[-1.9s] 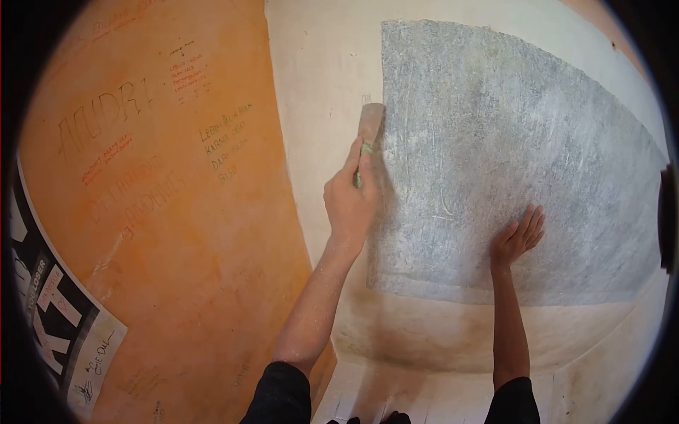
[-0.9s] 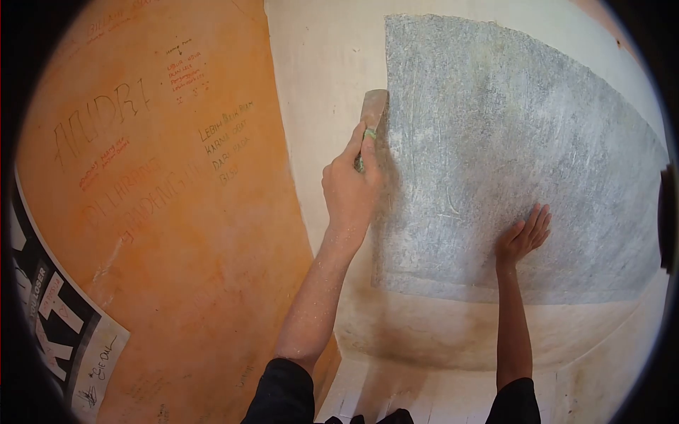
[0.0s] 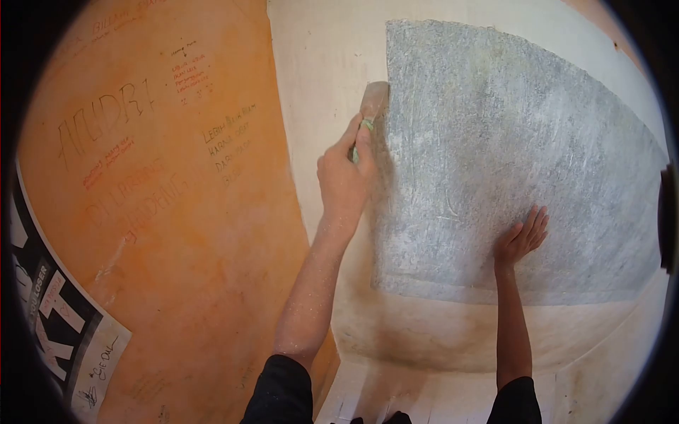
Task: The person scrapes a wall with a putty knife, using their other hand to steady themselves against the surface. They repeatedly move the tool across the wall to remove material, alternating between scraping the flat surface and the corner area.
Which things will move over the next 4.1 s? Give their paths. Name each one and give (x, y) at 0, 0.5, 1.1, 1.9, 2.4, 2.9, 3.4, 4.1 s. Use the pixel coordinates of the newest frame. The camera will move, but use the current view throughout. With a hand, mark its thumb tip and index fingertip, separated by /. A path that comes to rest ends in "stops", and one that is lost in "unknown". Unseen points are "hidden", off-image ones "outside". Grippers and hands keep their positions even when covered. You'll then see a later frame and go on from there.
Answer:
putty knife with green handle: (367, 121) (369, 96) (378, 154) (386, 241) (380, 121) (379, 160) (383, 172) (379, 98)
left hand: (368, 137)/(360, 129) (371, 111)/(364, 108) (375, 167)/(368, 147) (386, 252)/(378, 239) (383, 131)/(367, 125) (383, 167)/(366, 161) (389, 178)/(370, 174) (386, 104)/(365, 100)
right hand: (521, 223)/(537, 206) (521, 223)/(536, 206) (521, 223)/(536, 206) (489, 265)/(509, 249) (487, 262)/(509, 252) stops

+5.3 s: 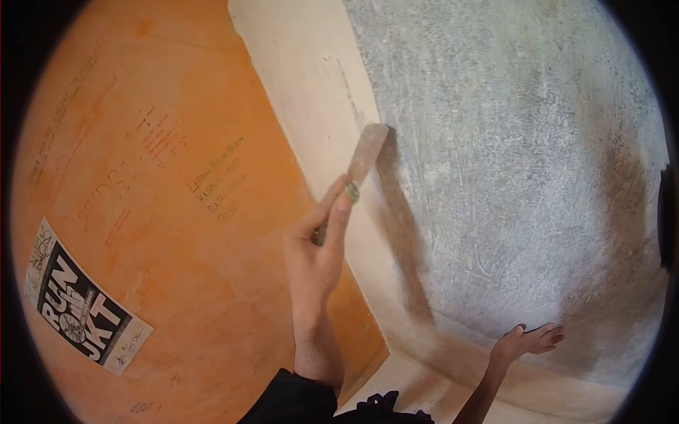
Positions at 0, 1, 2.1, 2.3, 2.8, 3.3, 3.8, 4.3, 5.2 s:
putty knife with green handle: (351, 188) (345, 147) (353, 186) (371, 220) (350, 177) (364, 202) (365, 180) (343, 121) (346, 153)
left hand: (346, 198)/(340, 183) (337, 159)/(330, 144) (346, 193)/(340, 178) (363, 226)/(357, 208) (351, 188)/(346, 172) (360, 213)/(352, 193) (360, 190)/(355, 174) (336, 132)/(330, 120) (338, 164)/(333, 149)

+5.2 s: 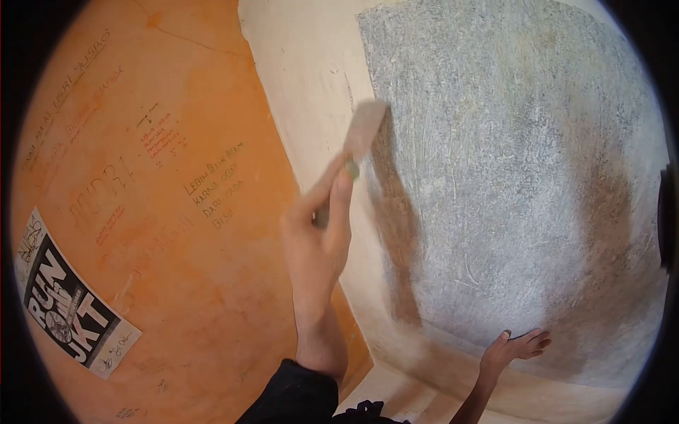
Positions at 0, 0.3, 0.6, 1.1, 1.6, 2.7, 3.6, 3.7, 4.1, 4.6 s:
putty knife with green handle: (350, 164) (350, 147) (364, 211) (355, 195) (343, 179) (361, 176) (340, 59) (351, 102) (367, 196) (409, 297)
left hand: (343, 174)/(336, 160) (347, 164)/(339, 150) (363, 218)/(352, 202) (357, 203)/(348, 190) (339, 187)/(333, 174) (360, 195)/(350, 178) (344, 80)/(337, 76) (351, 124)/(339, 113) (367, 212)/(355, 189) (387, 317)/(396, 293)

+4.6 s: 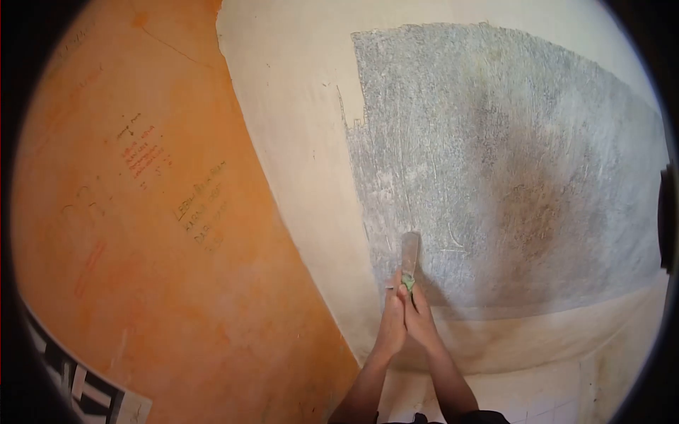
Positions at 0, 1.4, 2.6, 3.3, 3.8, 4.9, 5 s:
putty knife with green handle: (407, 277) (391, 139) (405, 149) (403, 175) (392, 198) (348, 181) (353, 193)
left hand: (397, 299)/(394, 278) (369, 295)/(341, 270) (377, 296)/(341, 273) unknown
right hand: (400, 291)/(397, 285) (420, 167)/(383, 137) (430, 182)/(397, 151) (404, 197)/(413, 160) (402, 193)/(381, 219) (363, 182)/(338, 208) (367, 183)/(342, 208)

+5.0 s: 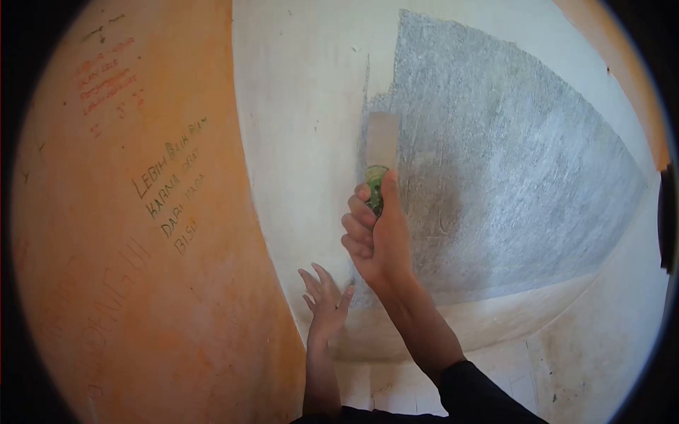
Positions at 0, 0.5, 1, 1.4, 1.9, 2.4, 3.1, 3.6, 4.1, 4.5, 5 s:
putty knife with green handle: (378, 173) (381, 167) (380, 158) (379, 167) (376, 169) (380, 151) (384, 151) (403, 154) (404, 137) (396, 147) (397, 171)
left hand: (353, 289)/(311, 265) (300, 209)/(276, 189) (297, 219)/(287, 189) unknown
right hand: (393, 163)/(363, 189) (399, 163)/(370, 192) (400, 153)/(367, 186) (391, 158)/(361, 187) (395, 162)/(362, 192) (402, 145)/(367, 176) (404, 144)/(369, 176) (419, 140)/(391, 169) (422, 132)/(390, 162) (412, 137)/(379, 171) (413, 156)/(384, 187)

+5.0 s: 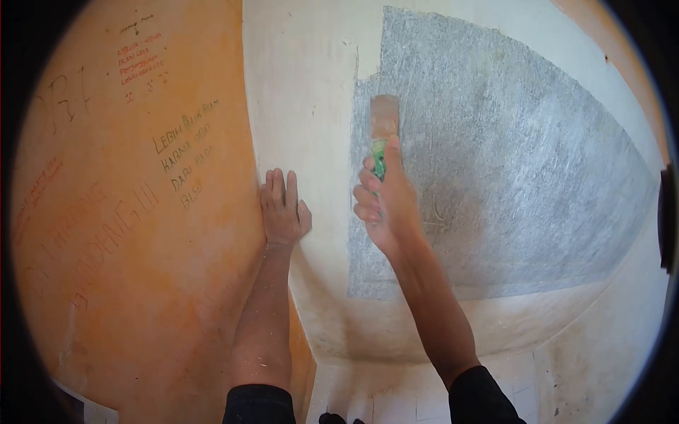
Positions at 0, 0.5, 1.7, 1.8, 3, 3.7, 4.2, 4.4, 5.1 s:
putty knife with green handle: (381, 145) (371, 153) (374, 115) (380, 72) (373, 60) (379, 103) (382, 118) (383, 119) (377, 139)
right hand: (396, 132)/(369, 160) (381, 147)/(359, 170) (390, 107)/(362, 133) (399, 66)/(366, 89) (390, 49)/(360, 73) (402, 97)/(377, 121) (403, 112)/(378, 138) (403, 109)/(383, 139) (395, 119)/(369, 151)

